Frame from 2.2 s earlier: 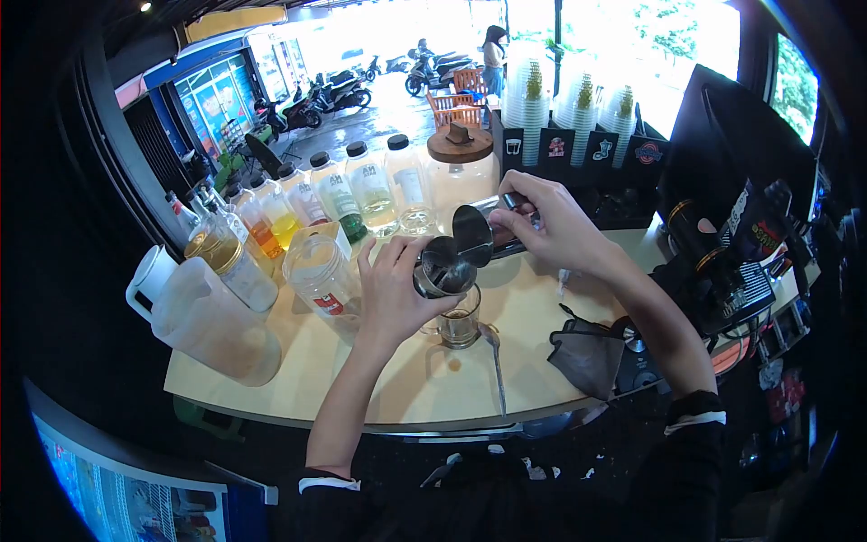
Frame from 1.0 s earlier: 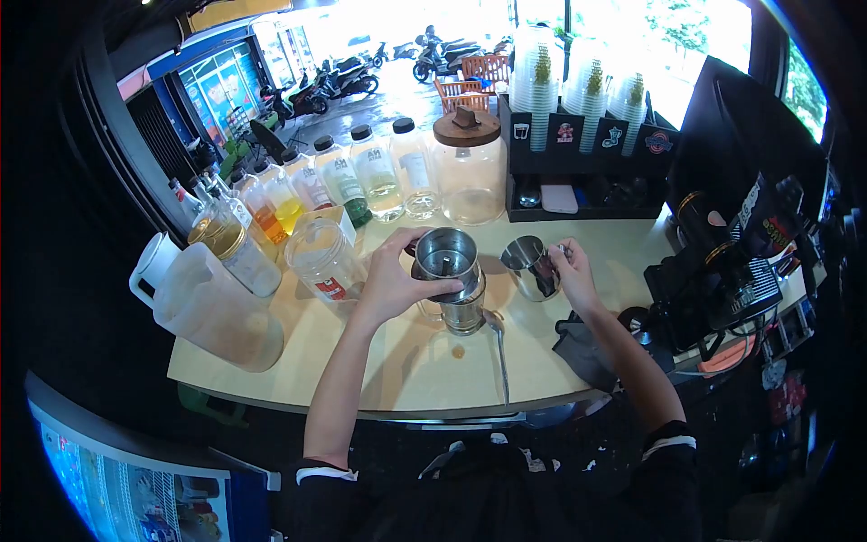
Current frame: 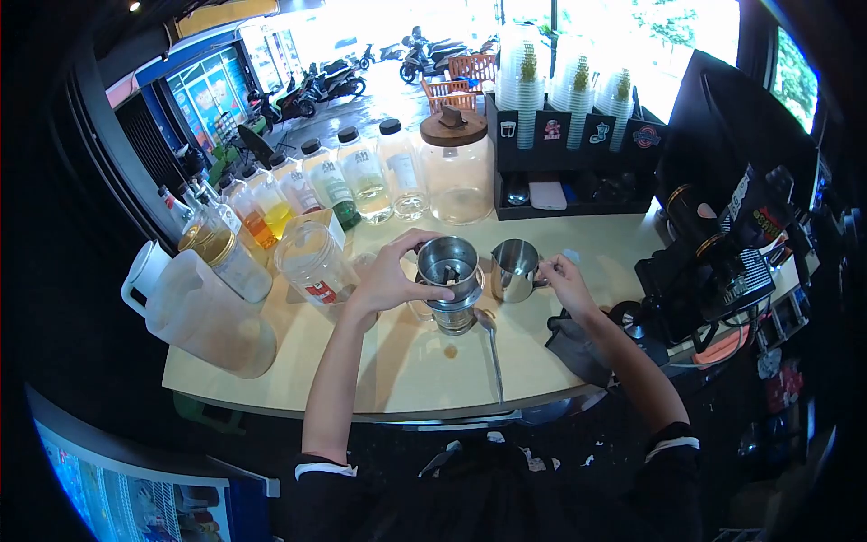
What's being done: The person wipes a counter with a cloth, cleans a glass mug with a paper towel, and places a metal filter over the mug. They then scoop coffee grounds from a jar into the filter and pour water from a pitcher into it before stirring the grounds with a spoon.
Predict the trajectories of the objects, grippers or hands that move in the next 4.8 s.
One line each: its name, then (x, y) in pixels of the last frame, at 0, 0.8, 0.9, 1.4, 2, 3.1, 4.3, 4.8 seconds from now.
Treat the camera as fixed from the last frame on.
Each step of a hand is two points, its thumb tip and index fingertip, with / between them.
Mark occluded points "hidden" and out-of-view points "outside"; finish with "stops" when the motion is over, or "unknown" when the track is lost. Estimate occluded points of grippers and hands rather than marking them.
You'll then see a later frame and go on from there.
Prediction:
clear coffee jar with red label: (320, 271) (320, 271) (324, 281) (358, 297) hidden (358, 297) (334, 289) (337, 286)
white plastic spoon: hidden hidden hidden hidden hidden (343, 320) (391, 251) (472, 234)
left hand: (448, 296)/(443, 237) (337, 305)/(290, 277) (360, 322)/(324, 283) (371, 335)/(335, 288) unknown
right hand: (540, 260)/(539, 266) (356, 244)/(353, 228) (318, 252)/(316, 240) (360, 310)/(357, 300) (364, 323)/(356, 305) (353, 297)/(346, 294) (434, 232)/(423, 235) (503, 230)/(495, 224)

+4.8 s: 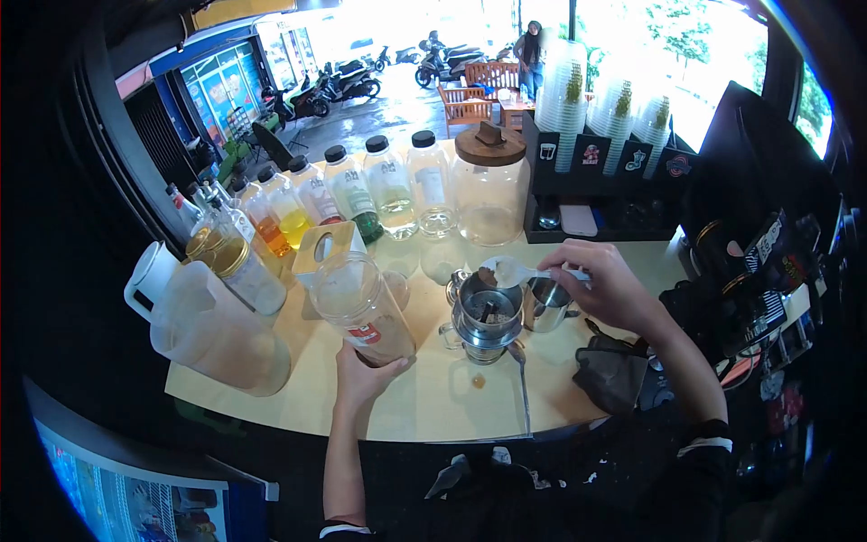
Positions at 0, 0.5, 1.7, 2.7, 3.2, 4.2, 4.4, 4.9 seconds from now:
small stainless steel pitcher: (547, 302) (547, 302) (547, 302) (547, 302) (548, 301) (548, 256) (539, 253) (524, 257)
white plastic spoon: (522, 272) (522, 272) (487, 272) (442, 243) hidden hidden hidden hidden
left hand: (407, 359)/(375, 324) (406, 358)/(376, 326) (403, 358)/(362, 317) (427, 331)/(399, 306) (499, 349)/(453, 261) (495, 346)/(449, 269) stops
right hand: (555, 270)/(547, 264) (560, 274)/(551, 269) (548, 282)/(526, 271) (465, 239)/(478, 227) (574, 301)/(577, 302) (560, 229)/(572, 229) (545, 230)/(562, 226) (527, 239)/(546, 223)

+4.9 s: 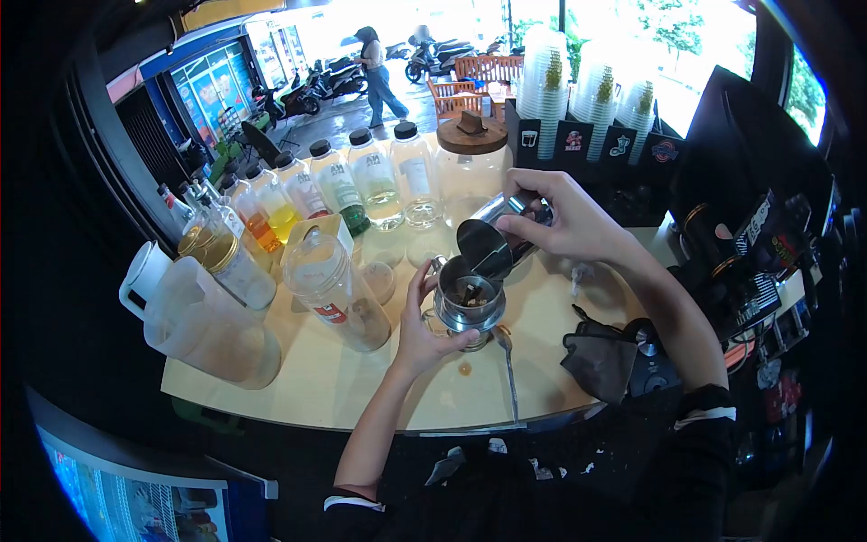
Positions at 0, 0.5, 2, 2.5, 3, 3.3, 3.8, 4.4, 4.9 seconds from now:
small stainless steel pitcher: (499, 238) (499, 237) (520, 228) (494, 242) (497, 229) (528, 231) (527, 270) stops
right hand: (501, 220)/(521, 205) (502, 221)/(519, 204) (526, 204)/(545, 198) (496, 226)/(517, 209) (501, 212)/(521, 202) (536, 202)/(549, 203) (549, 244)/(552, 249) (537, 342)/(526, 326) (525, 380)/(522, 372)

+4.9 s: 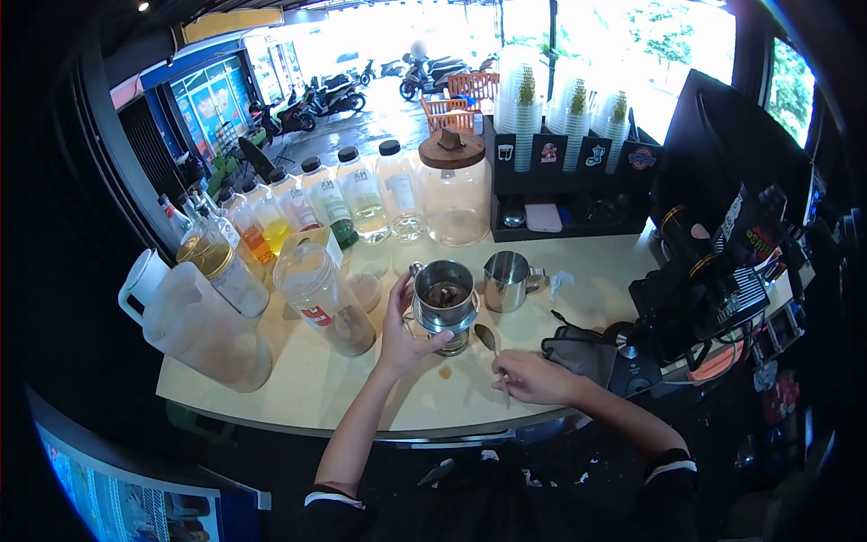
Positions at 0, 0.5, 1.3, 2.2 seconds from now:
long metal spoon: (497, 360) (507, 272) (463, 293) (468, 286)
right hand: (501, 381)/(499, 373) (524, 278)/(517, 272) (475, 314)/(463, 295) (473, 304)/(465, 287)

